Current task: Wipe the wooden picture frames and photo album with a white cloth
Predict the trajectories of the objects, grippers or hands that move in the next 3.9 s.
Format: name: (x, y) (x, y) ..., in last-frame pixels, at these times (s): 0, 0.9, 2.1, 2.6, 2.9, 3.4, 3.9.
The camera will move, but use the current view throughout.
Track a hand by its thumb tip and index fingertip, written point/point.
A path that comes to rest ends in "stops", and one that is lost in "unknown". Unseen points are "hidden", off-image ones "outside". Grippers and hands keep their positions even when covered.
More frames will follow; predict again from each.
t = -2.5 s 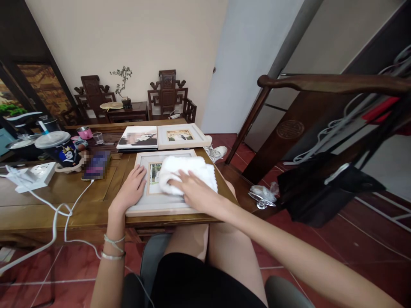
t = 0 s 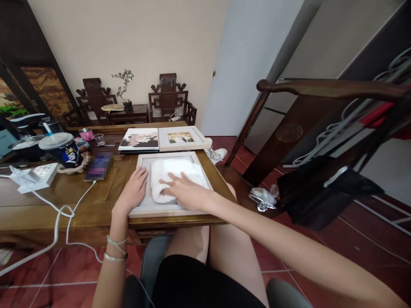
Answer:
white folded cloth: (177, 180) (168, 184) (208, 188) (184, 191) (231, 186) (207, 155) (228, 189)
left hand: (146, 181)/(151, 171) (146, 173)/(146, 164) (147, 180)/(150, 171) stops
right hand: (181, 192)/(160, 193) (172, 202)/(148, 208) (211, 207)/(188, 209) (181, 212)/(164, 209) (230, 207)/(207, 209) (205, 166)/(191, 168) (238, 214)/(206, 210)

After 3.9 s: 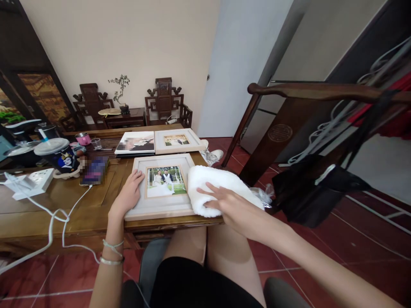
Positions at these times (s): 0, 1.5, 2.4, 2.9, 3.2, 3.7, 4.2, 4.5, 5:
white folded cloth: (221, 190) hidden (201, 192) (182, 158) (192, 184) (182, 162) (191, 189) (184, 178) (184, 175)

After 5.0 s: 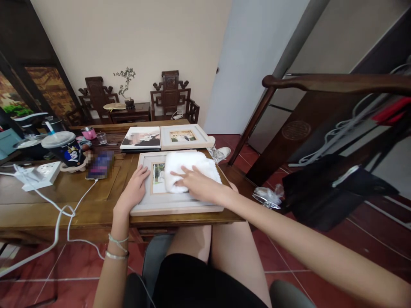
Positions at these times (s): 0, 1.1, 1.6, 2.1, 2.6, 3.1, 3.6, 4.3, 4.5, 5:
white folded cloth: (191, 172) (186, 191) (170, 151) (171, 186) (170, 179) (199, 189) (217, 192) (160, 148) (157, 153) (188, 149)
left hand: (144, 179)/(151, 171) (147, 179)/(151, 170) (149, 173)/(147, 162) (147, 171)/(147, 162) (147, 171)/(150, 164) (149, 178)/(153, 170) stops
right hand: (195, 186)/(173, 187) (191, 202)/(168, 208) (169, 166)/(152, 163) (171, 202)/(152, 205) (165, 198)/(149, 198) (196, 204)/(179, 211) (228, 217)/(200, 218) (165, 160)/(149, 160) (156, 163)/(145, 165) (188, 159)/(178, 162)

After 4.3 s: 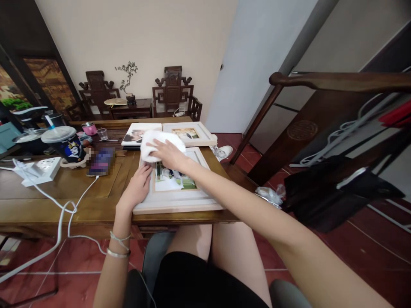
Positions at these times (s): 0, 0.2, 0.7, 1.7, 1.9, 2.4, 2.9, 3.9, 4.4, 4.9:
white folded cloth: (162, 145) (159, 150) (191, 147) (204, 152) (199, 152) (216, 190) (204, 168) (214, 184) (196, 154) (210, 186)
right hand: (167, 158)/(151, 157) (158, 160)/(147, 162) (191, 157)/(181, 160) (203, 165)/(187, 159) (197, 165)/(184, 161) (225, 206)/(194, 202) (206, 181)/(191, 184) (210, 192)/(200, 197) (193, 168)/(179, 162) (212, 199)/(189, 204)

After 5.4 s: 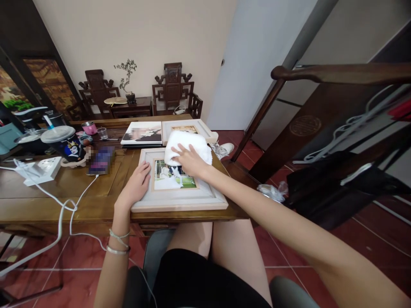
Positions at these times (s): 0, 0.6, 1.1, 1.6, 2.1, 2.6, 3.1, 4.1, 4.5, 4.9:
white folded cloth: (188, 150) (187, 179) (184, 159) (179, 167) (182, 174) (173, 154) (175, 183) (178, 188) (203, 190) (207, 192)
left hand: (150, 175)/(153, 166) (150, 175)/(153, 166) (150, 175)/(153, 166) (150, 175)/(153, 166) (150, 175)/(152, 166) (148, 168)/(150, 158) (149, 167)/(150, 158) (151, 170)/(155, 164) (154, 175)/(155, 168) (151, 175)/(155, 167)
right hand: (188, 164)/(171, 160) (192, 193)/(169, 193) (183, 173)/(166, 173) (180, 181)/(161, 179) (184, 185)/(163, 188) (169, 169)/(156, 165) (169, 199)/(156, 199) (176, 207)/(161, 208) (197, 204)/(185, 212) (202, 211)/(186, 215)

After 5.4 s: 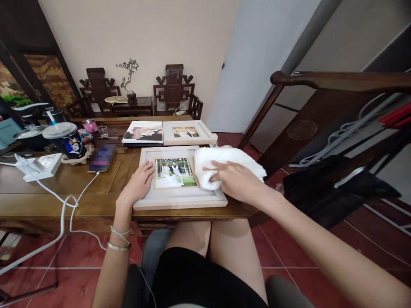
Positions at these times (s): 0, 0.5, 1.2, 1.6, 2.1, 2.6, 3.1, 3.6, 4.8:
white folded cloth: (225, 169) (180, 139) (206, 146) (224, 175) (201, 158) (166, 157) (183, 183) (170, 152) (179, 161)
left hand: (154, 174)/(158, 168) (154, 174)/(157, 166) (152, 174)/(156, 166) (153, 174)/(156, 166) (154, 170)/(156, 162) (153, 166)/(148, 152) (155, 169)/(155, 161) (149, 169)/(151, 158) (150, 173)/(154, 164)
right hand: (226, 182)/(210, 185) (178, 150)/(166, 148) (203, 155)/(193, 158) (225, 187)/(213, 195) (199, 170)/(183, 164) (160, 172)/(148, 170) (181, 196)/(166, 202) (168, 163)/(155, 165) (179, 174)/(161, 174)

